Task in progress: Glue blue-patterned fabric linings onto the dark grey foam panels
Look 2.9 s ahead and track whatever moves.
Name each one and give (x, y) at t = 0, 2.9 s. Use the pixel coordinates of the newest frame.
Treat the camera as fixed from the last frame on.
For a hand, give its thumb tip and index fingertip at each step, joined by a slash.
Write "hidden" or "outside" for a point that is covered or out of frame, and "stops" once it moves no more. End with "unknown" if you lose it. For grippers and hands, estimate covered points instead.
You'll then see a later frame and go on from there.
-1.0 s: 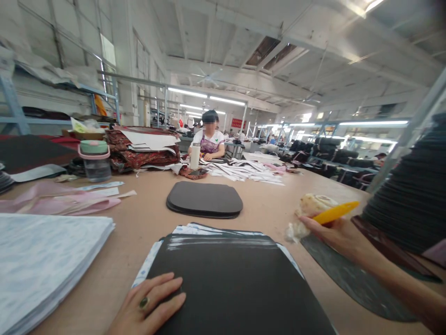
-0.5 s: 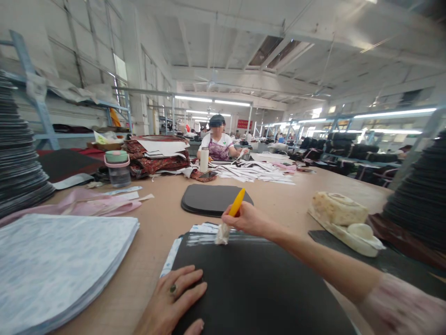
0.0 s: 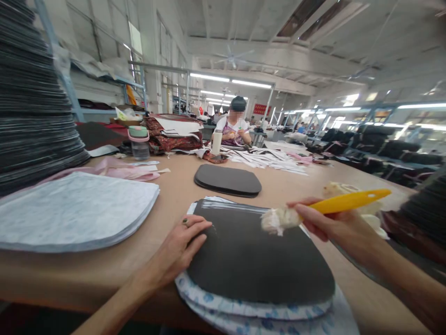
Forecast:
blue-patterned fabric lining: (80, 207) (34, 217)
left hand: (203, 240)/(213, 231) (117, 208)/(100, 215)

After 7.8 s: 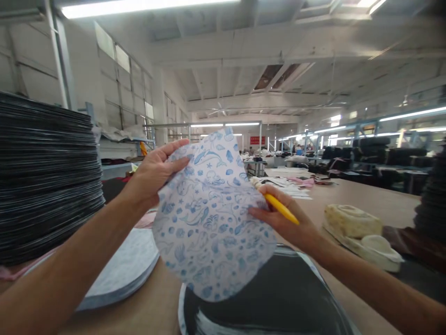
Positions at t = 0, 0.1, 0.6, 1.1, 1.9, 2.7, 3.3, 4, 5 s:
yellow-handled glue brush: (274, 201) (286, 194) (302, 193) (292, 225) (300, 271) (320, 256) (349, 280) (361, 286) (361, 300)
blue-patterned fabric lining: (213, 219) (228, 232) (266, 244) (255, 265) (246, 249) (253, 270) (261, 285) (264, 293) (259, 296)
left hand: (195, 168)/(193, 148) (199, 180)/(197, 162) (218, 208)/(211, 203) (216, 234)/(216, 229) (214, 230)/(217, 222) (214, 247)/(214, 238) (210, 271)/(211, 259) (204, 278)/(204, 260) (202, 285)/(204, 268)
right hand: (250, 210)/(254, 202) (264, 206)/(269, 200) (287, 207)/(287, 201) (275, 231)/(278, 226) (297, 263)/(281, 255) (300, 265)/(303, 253) (327, 291)/(327, 272) (332, 295)/(331, 277) (331, 301)/(328, 281)

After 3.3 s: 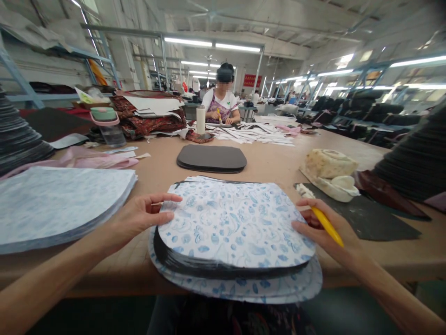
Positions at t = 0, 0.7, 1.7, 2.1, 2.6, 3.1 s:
yellow-handled glue brush: (318, 213) (329, 219) (323, 228) (317, 226) (311, 226) hidden
blue-patterned fabric lining: (233, 221) (236, 227) (230, 229) (220, 226) (218, 227) (234, 235)
left hand: (178, 214)/(181, 201) (171, 220)/(174, 202) (171, 224)/(174, 209) (167, 222)/(170, 207) (168, 223)/(171, 209) (168, 233)/(177, 215)

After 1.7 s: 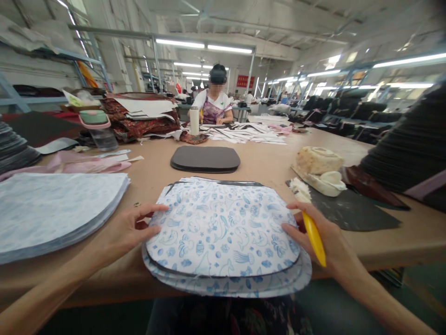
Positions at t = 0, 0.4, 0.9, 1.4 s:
yellow-handled glue brush: (309, 221) (303, 220) (298, 221) hidden
blue-patterned fabric lining: (222, 228) (212, 226) (210, 227) (226, 234)
left hand: (162, 227)/(166, 211) (159, 225)/(162, 209) (160, 225)/(163, 211) (159, 236)/(169, 217)

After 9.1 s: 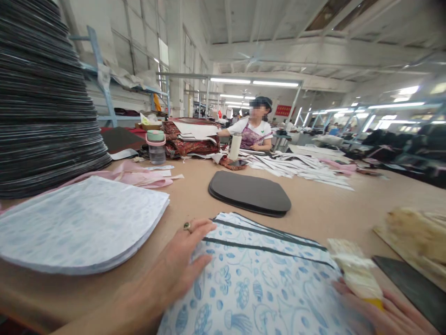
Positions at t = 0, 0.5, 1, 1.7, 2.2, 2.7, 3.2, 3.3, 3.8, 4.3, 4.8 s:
yellow-handled glue brush: hidden (350, 292) (360, 311) outside outside outside outside outside outside outside outside
blue-patterned fabric lining: (258, 302) (272, 303) (280, 298) (279, 299) (322, 302) (355, 303) (358, 307) (355, 306) (360, 305) (349, 298) (345, 301)
left hand: (208, 254)/(220, 231) (244, 304)/(258, 267) (230, 292)/(248, 264) (295, 253)/(285, 247) (333, 249)/(309, 245) (364, 251)/(325, 245) (402, 262)/(351, 255) (402, 260)/(349, 254) (406, 255)/(350, 250) (394, 252)/(351, 251) (390, 264)/(351, 243)

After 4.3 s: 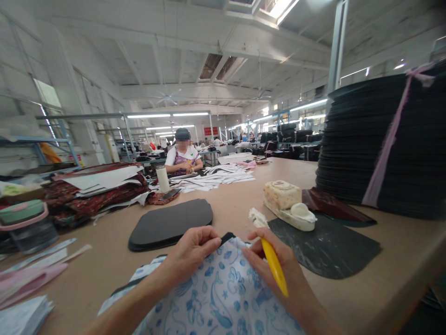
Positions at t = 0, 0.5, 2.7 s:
yellow-handled glue brush: (268, 250) (274, 256) (255, 245)
blue-patterned fabric lining: (216, 298) (216, 302) outside
left hand: (227, 241)/(222, 250) (227, 251)/(221, 244) (132, 330)/(153, 284)
right hand: (245, 249)/(247, 245) (254, 271)/(253, 253) (236, 255)/(245, 250)

